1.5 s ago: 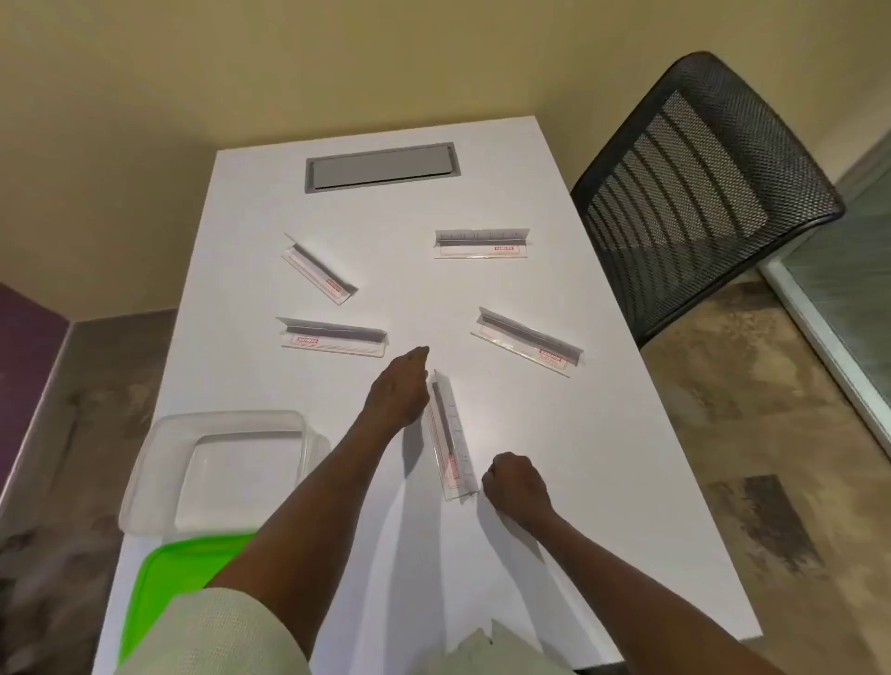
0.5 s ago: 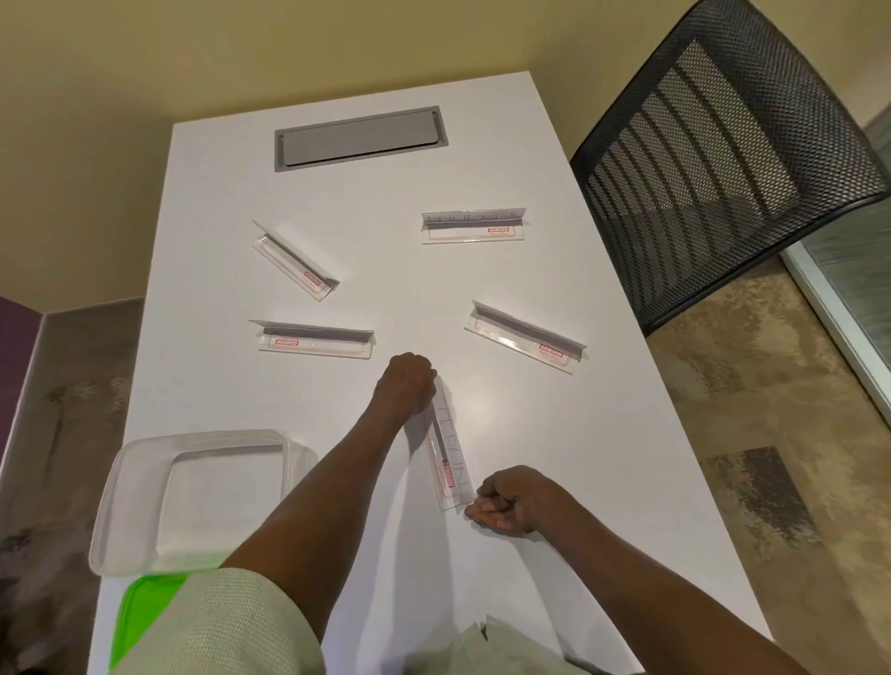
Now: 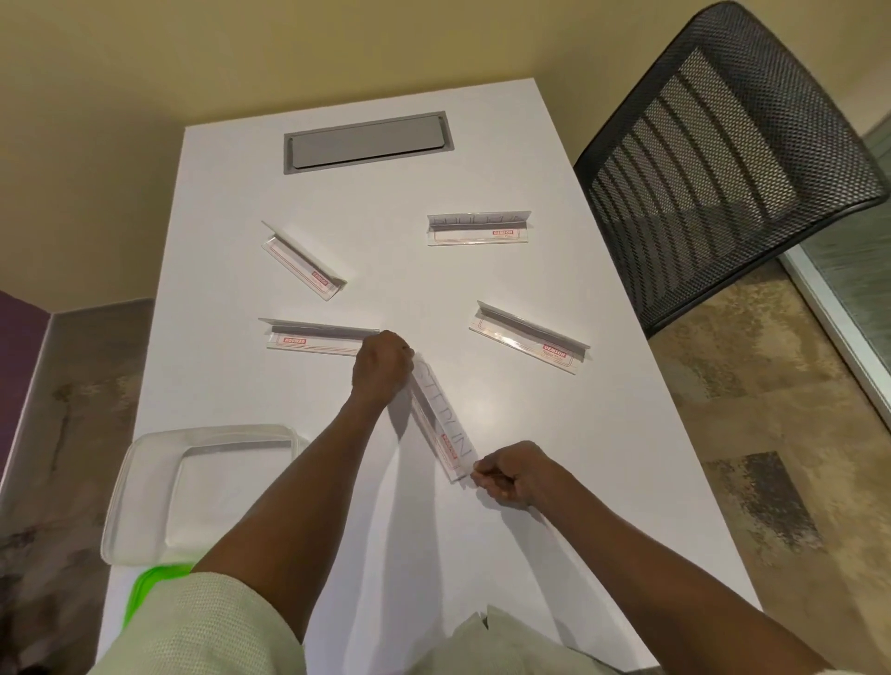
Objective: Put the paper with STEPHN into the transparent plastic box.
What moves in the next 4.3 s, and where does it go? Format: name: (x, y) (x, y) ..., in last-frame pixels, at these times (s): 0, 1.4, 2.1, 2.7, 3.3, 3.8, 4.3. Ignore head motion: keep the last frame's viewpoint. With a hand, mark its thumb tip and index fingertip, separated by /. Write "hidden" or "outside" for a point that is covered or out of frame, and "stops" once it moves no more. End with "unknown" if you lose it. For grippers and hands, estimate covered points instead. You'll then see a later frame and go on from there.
left hand: (403, 351)/(413, 360) (372, 435)/(376, 442) (363, 425)/(373, 411) (365, 450)/(375, 413) (368, 448)/(378, 423) (375, 427)/(379, 422) (370, 404)/(379, 394)
right hand: (477, 477)/(476, 481) (512, 411)/(507, 406) (517, 415)/(513, 397) (507, 423)/(495, 390) (513, 418)/(505, 402) (505, 402)/(497, 393) (498, 393)/(493, 386)

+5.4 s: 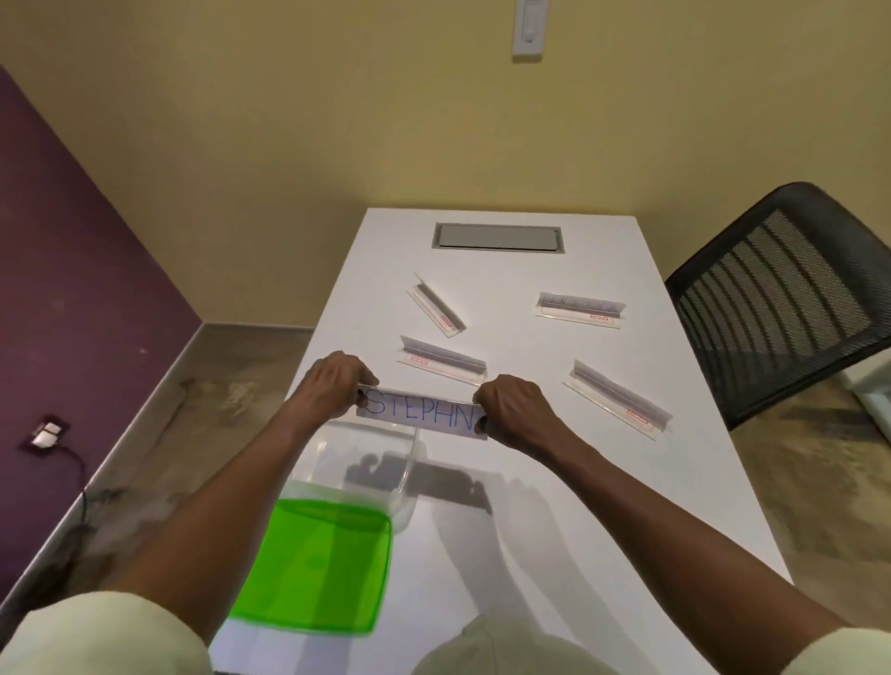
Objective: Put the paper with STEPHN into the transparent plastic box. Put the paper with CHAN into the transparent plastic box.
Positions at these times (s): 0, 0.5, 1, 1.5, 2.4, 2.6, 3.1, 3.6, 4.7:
STEPHN paper name card: (420, 411) (346, 430) (336, 454) (334, 472) (338, 481) (338, 481) (343, 474) stops
left hand: (351, 391)/(368, 377) (280, 409)/(300, 396) (283, 441)/(295, 426) (261, 462)/(274, 457) (262, 472)/(280, 466) (268, 471)/(282, 466) (309, 413)/(314, 413) (413, 383)/(416, 384) (547, 361)/(566, 364)
right hand: (486, 419)/(490, 404) (411, 440)/(417, 429) (392, 449)/(393, 445) (394, 475)/(388, 472) (378, 449)/(383, 464) (378, 453)/(380, 468) (380, 416)/(391, 431) (528, 427)/(536, 443) (697, 425)/(695, 433)

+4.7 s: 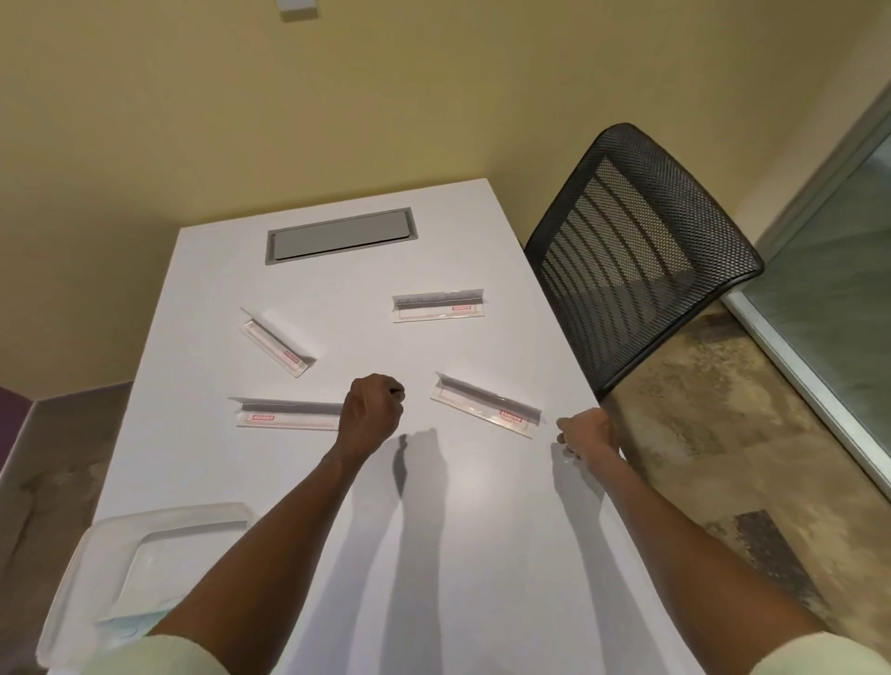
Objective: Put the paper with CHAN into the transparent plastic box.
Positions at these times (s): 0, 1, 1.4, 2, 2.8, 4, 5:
CHAN paper name card: (486, 405) (485, 403) (484, 406) (476, 383) (479, 395) stops
left hand: (388, 402)/(409, 401) (433, 367)/(430, 376) (430, 383)/(428, 382) (418, 386)/(423, 385) (424, 405)/(426, 403) (415, 409)/(413, 387) (425, 417)/(435, 390)
right hand: (563, 423)/(564, 430) (541, 412)/(542, 414) (537, 414)/(540, 416) (541, 394)/(538, 386) (542, 401)/(541, 382) (546, 400)/(543, 378) (538, 395)/(528, 381)

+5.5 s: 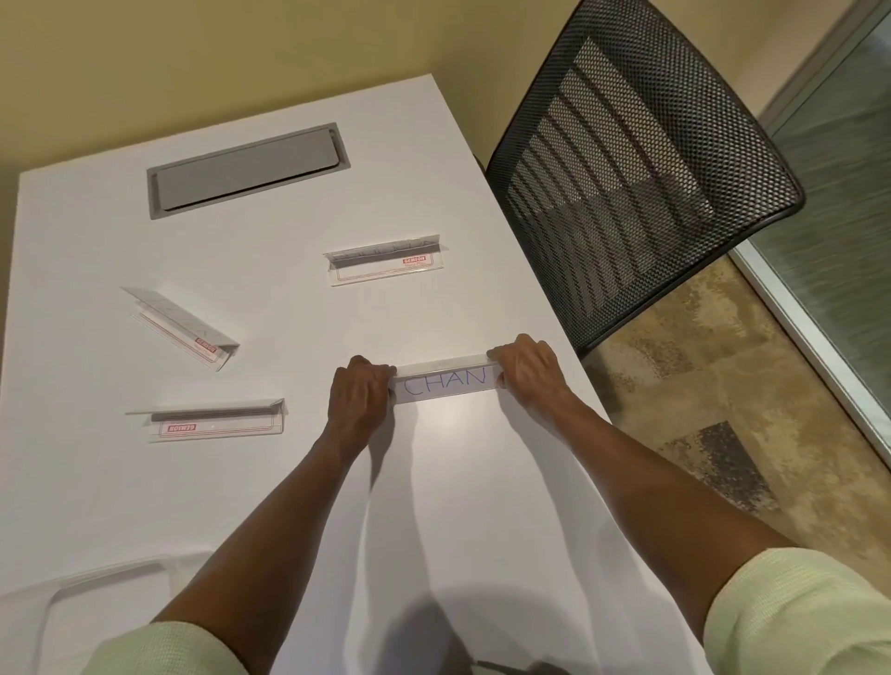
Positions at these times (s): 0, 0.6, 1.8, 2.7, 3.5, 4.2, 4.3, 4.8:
CHAN paper name card: (445, 377) (432, 380) (202, 516) (85, 599) (108, 618) (128, 606) stops
left hand: (379, 386)/(386, 386) (351, 386)/(370, 377) (28, 593)/(67, 543) outside outside outside/(19, 636) outside/(19, 641) outside
right hand: (515, 367)/(499, 363) (509, 371)/(498, 366) (268, 547)/(265, 513) (119, 624)/(122, 607) (164, 621)/(131, 661) (131, 602)/(131, 629) (131, 599)/(129, 628) (126, 601)/(140, 611)

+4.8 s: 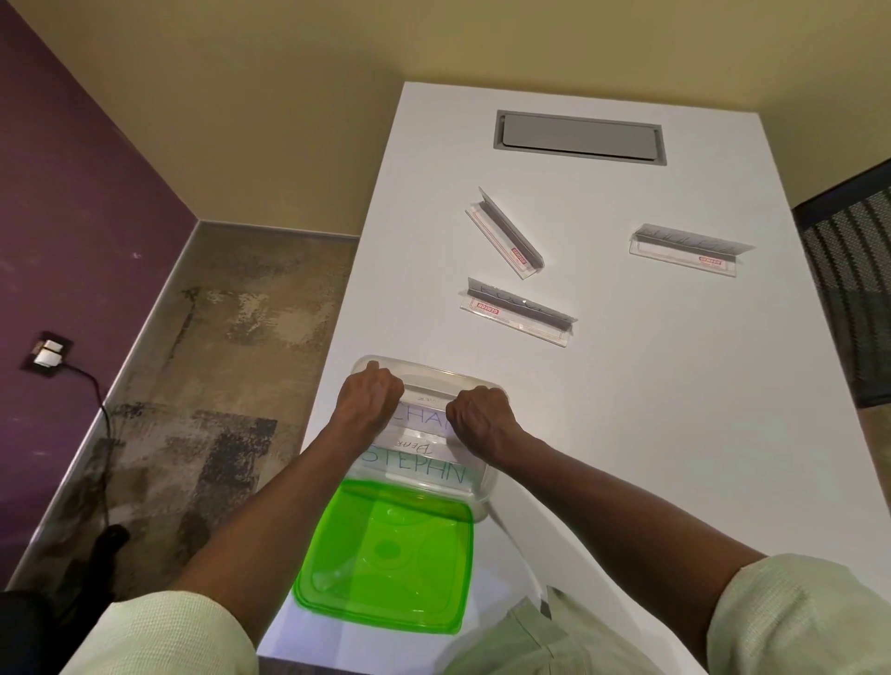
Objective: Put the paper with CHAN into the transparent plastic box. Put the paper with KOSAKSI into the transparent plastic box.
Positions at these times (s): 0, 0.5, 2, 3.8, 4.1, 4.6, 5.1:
CHAN paper name card: (423, 415) (445, 420) stops
KOSAKSI paper name card: (518, 312) (518, 312) (518, 312) (521, 319) (521, 321) (563, 305) (594, 311)
left hand: (358, 419)/(375, 410) (421, 373)/(410, 374) (501, 297)/(502, 315) (472, 278)/(466, 283) (472, 286)/(466, 286) (520, 292)/(520, 295) (548, 314)/(542, 307)
right hand: (470, 404)/(465, 418) (478, 398)/(480, 398) (668, 362)/(668, 366) (591, 321)/(589, 322) (592, 324)/(589, 326) (634, 334)/(635, 336) (673, 330)/(673, 332)

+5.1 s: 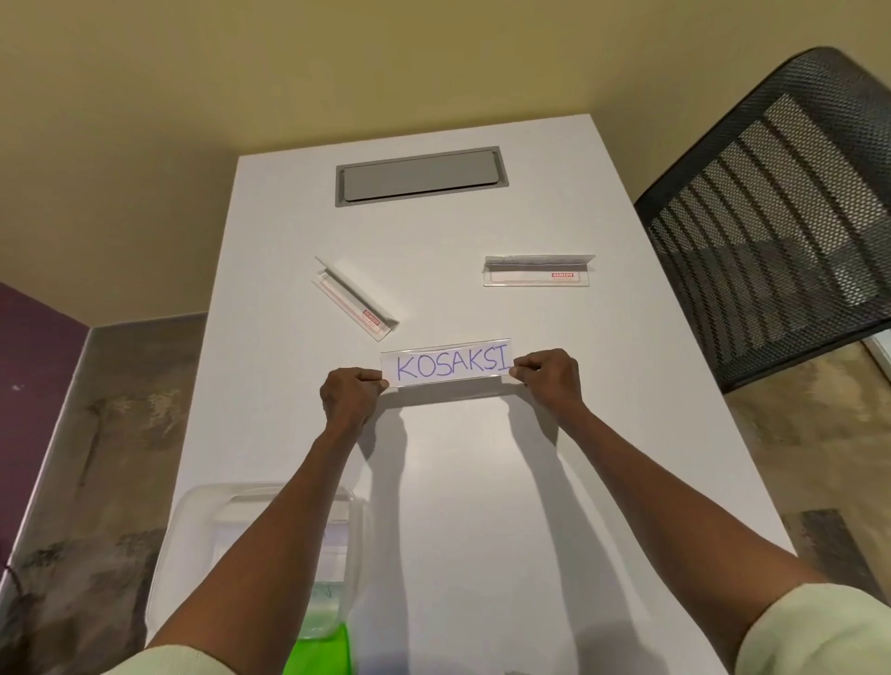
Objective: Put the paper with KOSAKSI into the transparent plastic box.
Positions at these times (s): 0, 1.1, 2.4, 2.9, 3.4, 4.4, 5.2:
KOSAKSI paper name card: (447, 363) (473, 383) (473, 384) (472, 384) (473, 388) (449, 436) (316, 532)
left hand: (387, 386)/(383, 379) (412, 407)/(420, 404) (416, 394)/(416, 368) unknown
right hand: (515, 372)/(519, 373) (538, 396)/(536, 399) (534, 382)/(521, 355) (534, 383)/(520, 366) (535, 384)/(521, 367) (537, 432)/(522, 410) (424, 520)/(427, 516)

